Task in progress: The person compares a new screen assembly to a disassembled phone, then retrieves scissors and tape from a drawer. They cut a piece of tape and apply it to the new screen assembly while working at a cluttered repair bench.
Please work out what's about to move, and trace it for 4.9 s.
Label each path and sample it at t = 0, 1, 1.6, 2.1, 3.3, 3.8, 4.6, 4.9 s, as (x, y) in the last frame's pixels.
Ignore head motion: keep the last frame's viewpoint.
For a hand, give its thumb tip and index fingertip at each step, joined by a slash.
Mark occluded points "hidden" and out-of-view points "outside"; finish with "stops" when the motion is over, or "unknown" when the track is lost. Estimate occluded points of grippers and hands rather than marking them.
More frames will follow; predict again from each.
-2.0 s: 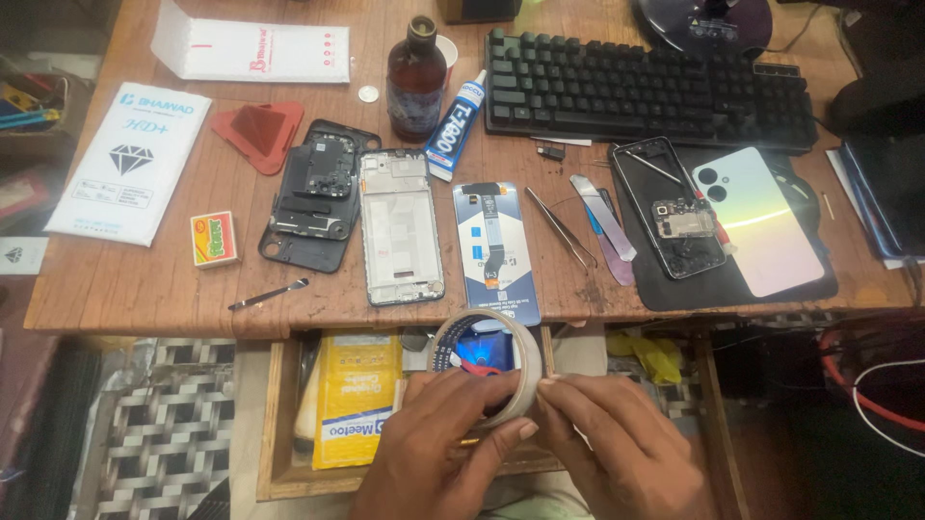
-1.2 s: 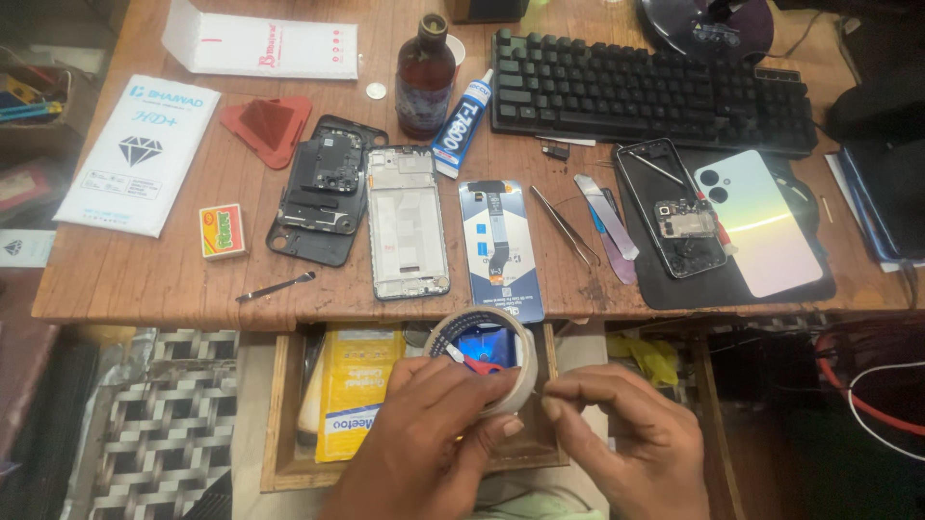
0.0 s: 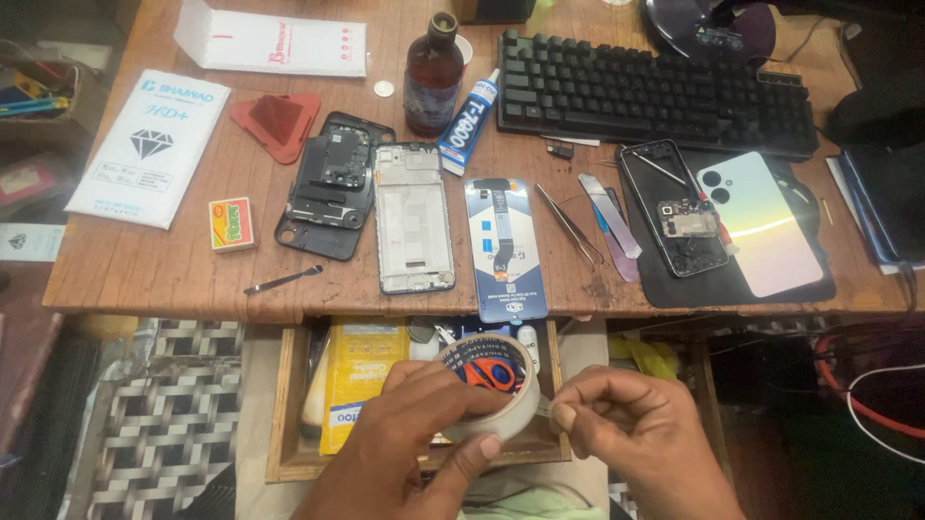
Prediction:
roll of clear tape: (487, 387) (495, 413) (483, 443) (489, 435) (416, 409) (331, 395) (360, 387) (383, 389)
orange-handled scissors: (483, 368) (483, 368) (483, 368) (483, 368) (483, 368) (467, 369) (543, 492) (500, 491)
left hand: (498, 447)/(497, 407) (490, 419)/(491, 392) (471, 398)/(472, 378) (477, 433)/(467, 393) (375, 378)/(378, 367) (262, 361)/(273, 353) (291, 348)/(310, 339) (325, 348)/(338, 340)
right hand: (563, 414)/(563, 409) (526, 422)/(524, 413) (527, 436)/(528, 369) (517, 445)/(528, 369) (529, 421)/(521, 379) (469, 401)/(474, 359) (512, 491)/(516, 476) (524, 493)/(509, 466)

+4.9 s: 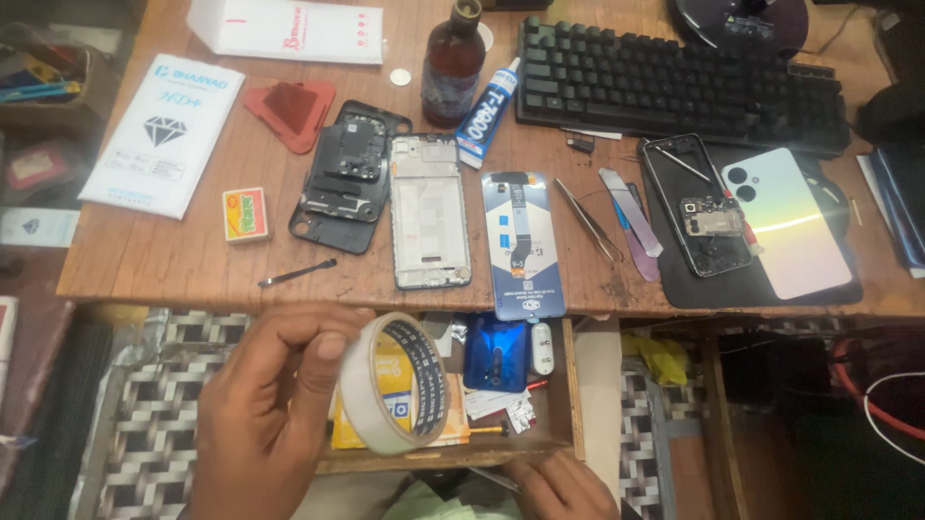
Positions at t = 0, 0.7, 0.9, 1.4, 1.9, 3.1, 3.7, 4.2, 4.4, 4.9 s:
roll of clear tape: (393, 383) (434, 351) (417, 345) (444, 353) (556, 385) (609, 342) (608, 338) (600, 340) (599, 349) (590, 385)
orange-handled scissors: (506, 484) hidden hidden hidden (582, 428) (712, 368) (718, 353) (713, 360) (709, 367) (686, 386)
wooden drawer: (437, 391) (493, 316) (478, 315) hidden hidden hidden hidden hidden hidden hidden
left hand: (335, 340)/(348, 331) (376, 303)/(386, 296) (352, 297)/(363, 293) (394, 306)/(399, 301) (539, 336)/(531, 331) (615, 293)/(613, 289) (611, 288)/(612, 282) (599, 285)/(602, 278) (606, 285)/(603, 278) (607, 277)/(605, 274)
right hand: (529, 486)/(514, 458) (522, 363)/(518, 346) (504, 366)/(501, 346) (503, 332)/(497, 303) (551, 442)/(551, 419) (614, 371)/(602, 367) (615, 361)/(604, 359) (613, 366)/(605, 366) (611, 371)/(602, 373) (607, 383)/(594, 392)

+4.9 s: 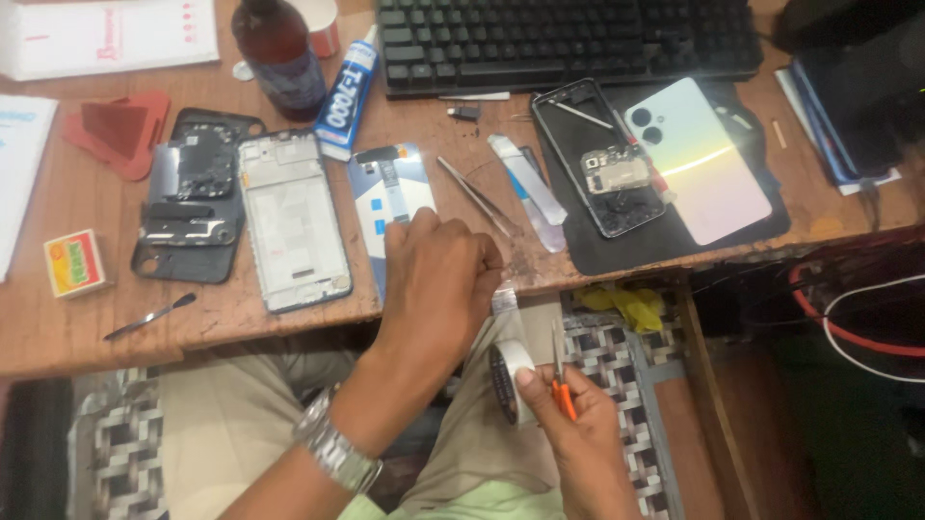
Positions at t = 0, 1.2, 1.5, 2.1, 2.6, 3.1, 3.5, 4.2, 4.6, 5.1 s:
roll of clear tape: (512, 381) (513, 397) (512, 400) (509, 397) (515, 405) (518, 406) (519, 406) (520, 410) (518, 411) (500, 439)
orange-handled scissors: (561, 389) (595, 412) (545, 445) (529, 462) (534, 461) (630, 382) (597, 361) (580, 353) (578, 348) (585, 389)
left hand: (493, 272)/(491, 269) (519, 360)/(519, 352) (517, 362)/(518, 354) (515, 360)/(514, 352) (516, 365)/(515, 356) (521, 362)/(520, 358) (519, 360)/(520, 358) (519, 362)/(518, 363) (518, 361)/(517, 363) (507, 399)/(507, 392)
right hand: (525, 378)/(519, 387) (579, 404)/(581, 399) (534, 443)/(535, 425) (541, 489)/(532, 440) (545, 482)/(538, 429) (643, 402)/(606, 359) (626, 382)/(584, 349) (610, 372)/(569, 341) (605, 366)/(559, 339) (627, 406)/(564, 381)

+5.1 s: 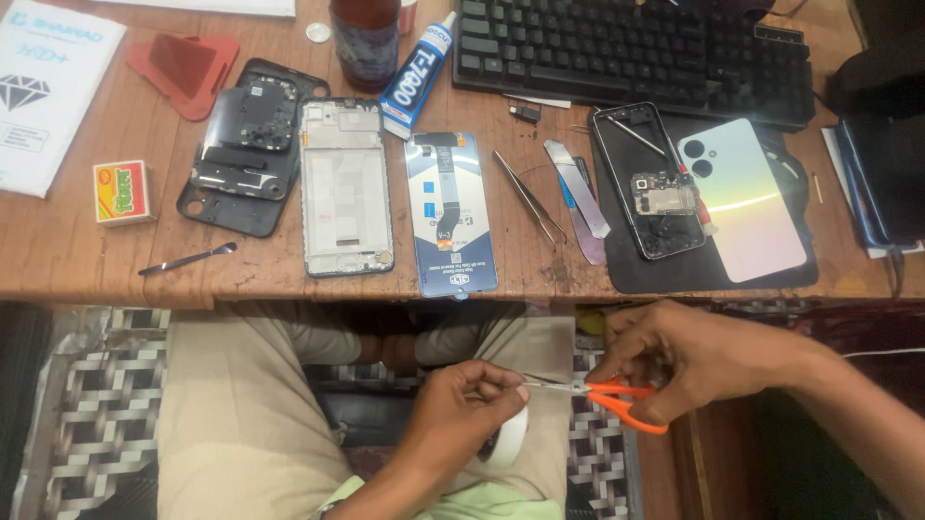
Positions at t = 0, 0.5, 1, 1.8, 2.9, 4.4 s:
roll of clear tape: (506, 435) (337, 402) outside (48, 198) stops
orange-handled scissors: (607, 397) (568, 443) (524, 453) (544, 425) (548, 402) (550, 397)
left hand: (523, 396)/(522, 390) (344, 418)/(344, 382) outside (135, 280)/(83, 272) (531, 336)/(529, 344) (532, 338)/(533, 343)
right hand: (650, 419)/(584, 386) (587, 479)/(557, 433) (542, 492)/(511, 440) (546, 460)/(533, 408) (545, 431)/(539, 389) (545, 426)/(541, 388)

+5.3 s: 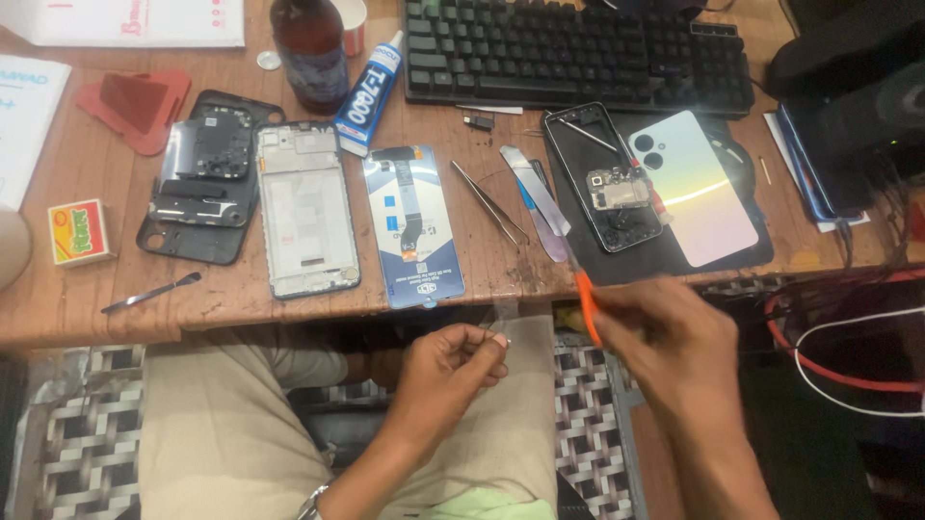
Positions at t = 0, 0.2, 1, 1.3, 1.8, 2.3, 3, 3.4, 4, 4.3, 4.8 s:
orange-handled scissors: (584, 295) (552, 219) stops
piece of clear tape: (504, 318) (504, 315) (505, 317) (509, 320) (516, 316) (524, 285) (521, 258) (544, 242) (506, 301) (492, 308) (485, 311)
left hand: (500, 344)/(503, 351) (500, 342)/(504, 351) (501, 342)/(508, 351) (503, 342)/(508, 353) (503, 344)/(506, 347) (499, 341)/(497, 348) (496, 339)/(495, 344) (490, 348)/(491, 341) (493, 348)/(467, 251) (474, 337)/(459, 269) (459, 336)/(456, 298)
right hand: (596, 319)/(603, 291) (568, 247)/(571, 236) (521, 347)/(549, 334) (527, 337)/(536, 328) (533, 337)/(534, 321) (533, 297)/(531, 275) (530, 255)/(523, 246) (552, 232)/(548, 221) (517, 294)/(509, 281) (494, 302)/(492, 289) (499, 299)/(495, 285)

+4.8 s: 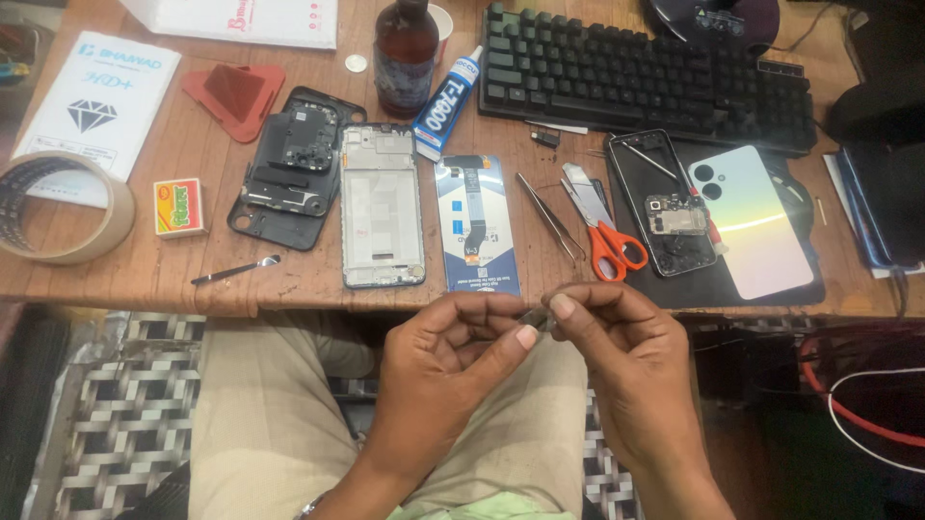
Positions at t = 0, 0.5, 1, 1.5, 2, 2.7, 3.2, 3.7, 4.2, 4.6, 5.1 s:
piece of clear tape: (538, 319) (537, 328) (540, 341) (541, 338) (535, 340) (521, 341) (516, 348) (516, 345) (556, 324) (492, 350) (468, 342)
left hand: (524, 341)/(521, 304) (523, 348)/(520, 338) (524, 359)/(522, 352) (520, 352)/(518, 345) (503, 335)/(493, 340) (504, 343)/(488, 345) (505, 348)/(487, 350) (490, 361)/(465, 333) (486, 257)/(459, 220) (457, 228)/(456, 154) (444, 213)/(443, 160)
right hand: (562, 309)/(558, 296) (569, 320)/(571, 304) (579, 343)/(569, 327) (575, 354)/(559, 338) (581, 355)/(554, 325) (553, 335)/(534, 305) (529, 354)/(523, 331) (533, 357)/(527, 331) (571, 336)/(573, 298) (505, 362)/(529, 297) (482, 350)/(518, 276)

